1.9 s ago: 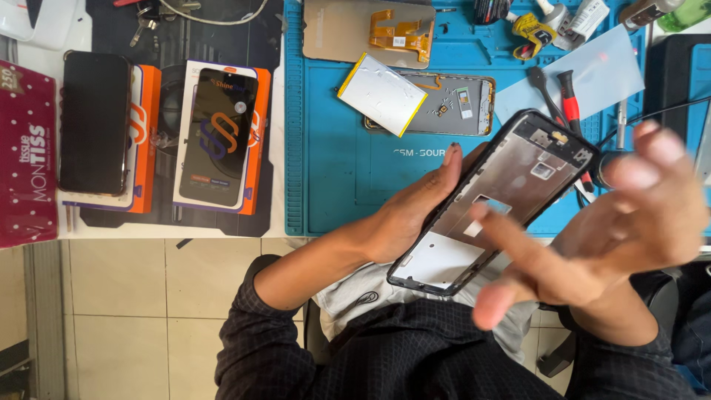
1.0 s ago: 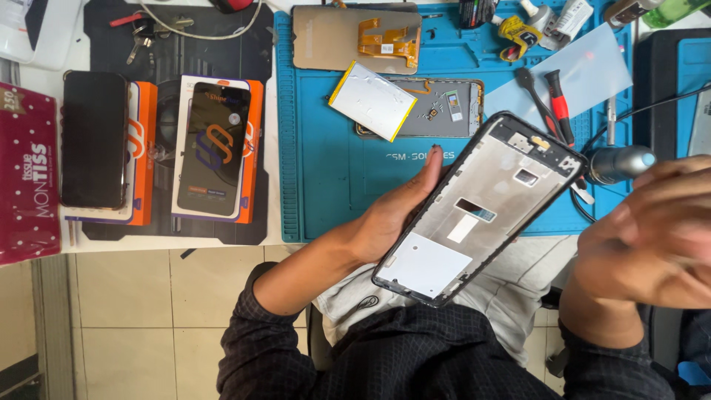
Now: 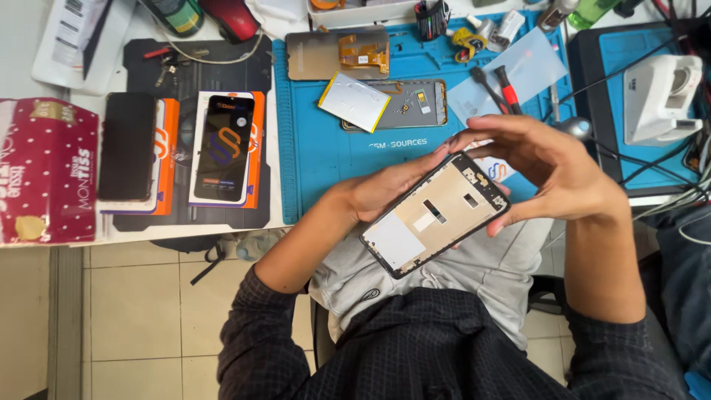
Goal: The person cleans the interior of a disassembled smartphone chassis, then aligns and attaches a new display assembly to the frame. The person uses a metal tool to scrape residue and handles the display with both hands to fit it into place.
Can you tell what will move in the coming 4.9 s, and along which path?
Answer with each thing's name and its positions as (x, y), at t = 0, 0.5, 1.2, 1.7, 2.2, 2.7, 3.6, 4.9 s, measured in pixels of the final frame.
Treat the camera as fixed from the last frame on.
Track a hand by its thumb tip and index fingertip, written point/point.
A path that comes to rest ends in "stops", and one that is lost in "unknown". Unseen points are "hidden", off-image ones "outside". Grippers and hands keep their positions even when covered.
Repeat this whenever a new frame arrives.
black phone chassis with silver interior: (434, 214) (494, 106) (460, 121) (523, 132) (527, 143) (525, 141) (495, 146) (446, 184)
small white sticker strip: (424, 221) (483, 113) (504, 127) (515, 136) (526, 146) (523, 145) (484, 150) (450, 186)
left hand: (437, 150)/(477, 157) (307, 106)/(307, 101) (316, 101)/(311, 102) (298, 97)/(299, 91) (309, 103)/(305, 97) (315, 108)/(313, 106) (306, 111)/(279, 111) (302, 106)/(300, 103)
right hand: (496, 231)/(478, 124) (551, 143)/(605, 35) (521, 151)/(552, 66) (580, 161)/(609, 81) (603, 174)/(606, 78) (606, 169)/(598, 73) (555, 175)/(613, 74) (540, 194)/(539, 81)

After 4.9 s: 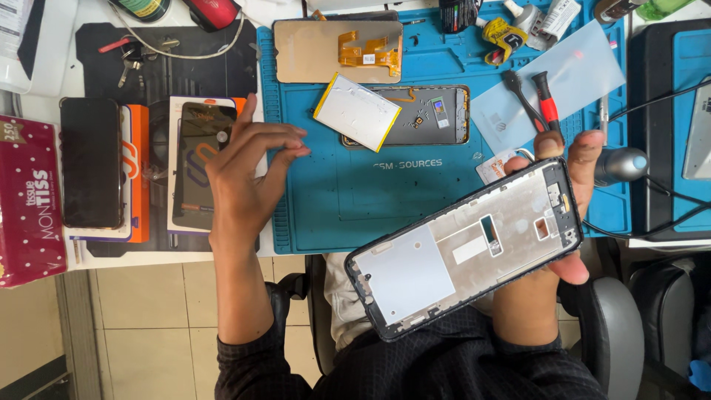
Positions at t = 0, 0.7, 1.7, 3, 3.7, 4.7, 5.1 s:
black phone chassis with silver interior: (464, 248) (454, 248) (466, 228) (431, 253) (338, 218) (357, 183) (390, 178)
small white sticker strip: (469, 250) (457, 251) (463, 233) (433, 257) hidden hidden hidden
left hand: (298, 145)/(295, 145) (307, 147)/(293, 150) (316, 156)/(288, 147) (347, 317)/(277, 199) (288, 247)/(284, 128) (289, 178)/(310, 101) (324, 140)/(399, 93)
right hand: (577, 281)/(591, 135) (560, 285)/(577, 138) (564, 286)/(625, 142) (492, 295)/(618, 200) (396, 350)/(382, 232) (481, 258)/(481, 196) (620, 114)/(647, 104)

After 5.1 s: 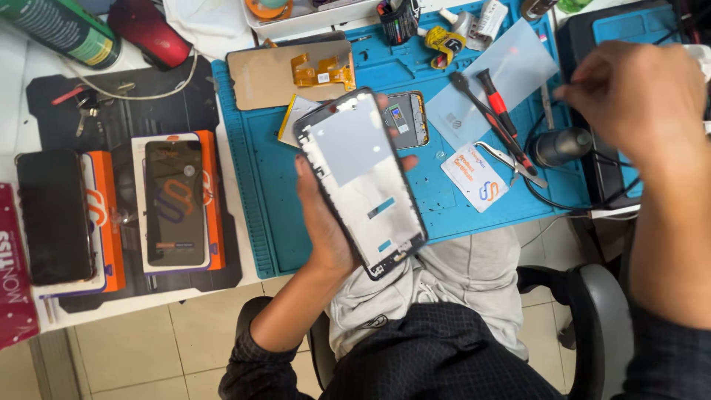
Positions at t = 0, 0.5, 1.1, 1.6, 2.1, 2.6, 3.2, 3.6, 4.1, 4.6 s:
black phone chassis with silver interior: (361, 183) (372, 188) (388, 191) (389, 183) (387, 178) (390, 184) (399, 181) (371, 165) (347, 89) (422, 195)
silver craft knife: (548, 107) (572, 70) (555, 211) (485, 166) (477, 168) (526, 152) (537, 138) (583, 128) (678, 152) (607, 167)
small white sticker strip: hidden (378, 207) (383, 210) (383, 203) (379, 200) (386, 199) (395, 197) (372, 144) (350, 93) (421, 211)
left hand: (291, 155)/(357, 104) (305, 158)/(362, 113) (324, 142)/(387, 116) (324, 150)/(387, 108) (320, 148)/(386, 113) (331, 131)/(422, 108) (343, 127)/(437, 144) (312, 108)/(402, 108) (315, 20)/(366, 40) (362, 144)/(432, 123)
right hand: (562, 97)/(583, 85) (567, 88)/(584, 68) (641, 168)/(606, 183) (503, 188)/(536, 161) (485, 190)/(528, 172) (546, 170)/(569, 148) (549, 165)/(577, 145) (573, 152)/(598, 134) (605, 159)/(621, 139) (545, 180)/(548, 168)

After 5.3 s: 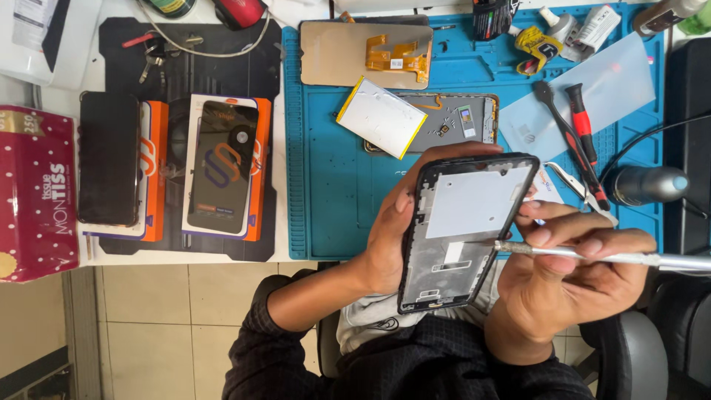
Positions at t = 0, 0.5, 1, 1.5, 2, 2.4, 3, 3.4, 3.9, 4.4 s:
right hand: (556, 251)/(579, 246) (561, 260)/(584, 256) (562, 262)/(586, 255) (562, 261)/(587, 256) (560, 260)/(585, 254) (562, 263)/(585, 256) (561, 271)/(590, 259) (563, 271)/(589, 262) (566, 268)/(591, 262) (564, 256)/(586, 253)

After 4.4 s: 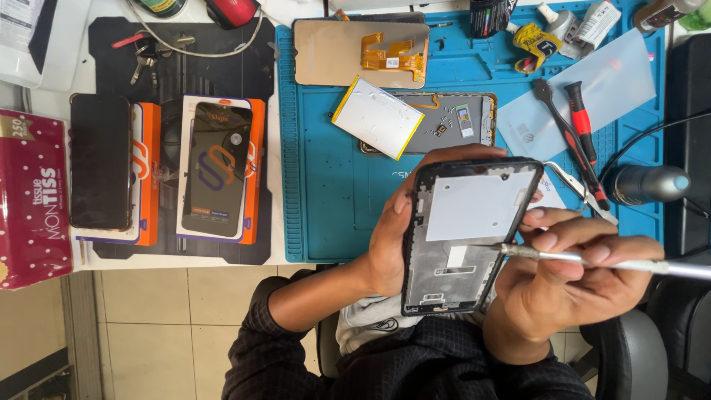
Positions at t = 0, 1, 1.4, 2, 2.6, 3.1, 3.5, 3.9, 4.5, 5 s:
black phone chassis with silver interior: (468, 236) (468, 234) (468, 233) (466, 231) (464, 232) (461, 227) (457, 225) (433, 203) (424, 204) (408, 203)
silver craft knife: (609, 261) (608, 259) (605, 262) (601, 264) (601, 263) (595, 261) (593, 262) (549, 262) (483, 262) (690, 86)
small white sticker strip: (457, 257) (456, 256) (456, 255) (455, 255) (453, 257) (453, 258) (448, 267) (439, 234) (440, 231) (539, 169)
right hand: (565, 256)/(587, 253) (558, 256)/(583, 250) (559, 263)/(582, 254) (553, 269)/(580, 257) (552, 267)/(581, 255) (545, 267)/(577, 251) (544, 269)/(570, 251) (660, 274)/(662, 263) (474, 257)/(457, 232) (658, 97)/(660, 101)

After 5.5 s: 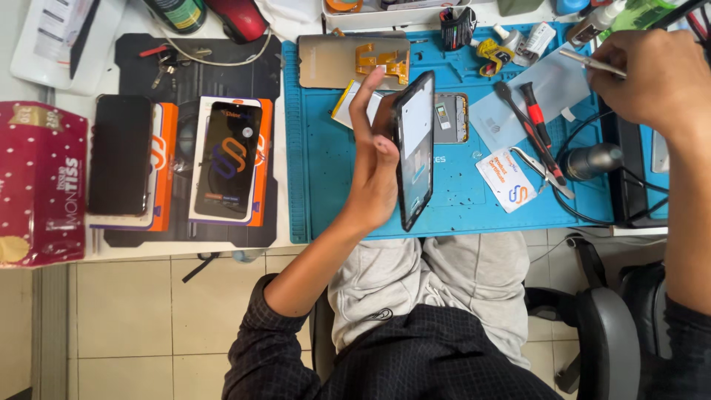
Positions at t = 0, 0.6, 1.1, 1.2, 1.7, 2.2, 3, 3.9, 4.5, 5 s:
black phone chassis with silver interior: (416, 150) (415, 178) (393, 184) (393, 177) stops
silver craft knife: (605, 68) (606, 85) (588, 98) (588, 98) (588, 98) (588, 98) (588, 98) (588, 98) hidden hidden
new display with orange backing and flex cable: (228, 160) (228, 160) (228, 160) (228, 160) (219, 138) (213, 131) (488, 59) (569, 89) (646, 83) (672, 70)
left hand: (381, 144)/(373, 74) (405, 212)/(338, 123) (370, 228)/(334, 133) (362, 225)/(322, 132) (245, 169)/(154, 126) (230, 158)/(133, 122) (435, 101)/(502, 93) (520, 138)/(542, 126) (576, 191)/(556, 115) (580, 195)/(573, 130)
right hand: (589, 74)/(601, 63) (588, 83)/(598, 68) (585, 117)/(601, 106) (580, 145)/(595, 134) (495, 193)/(502, 180) (514, 180)/(523, 168) (585, 171)/(594, 152) (587, 159)/(593, 138) (643, 136)/(639, 136) (663, 121)/(663, 123)

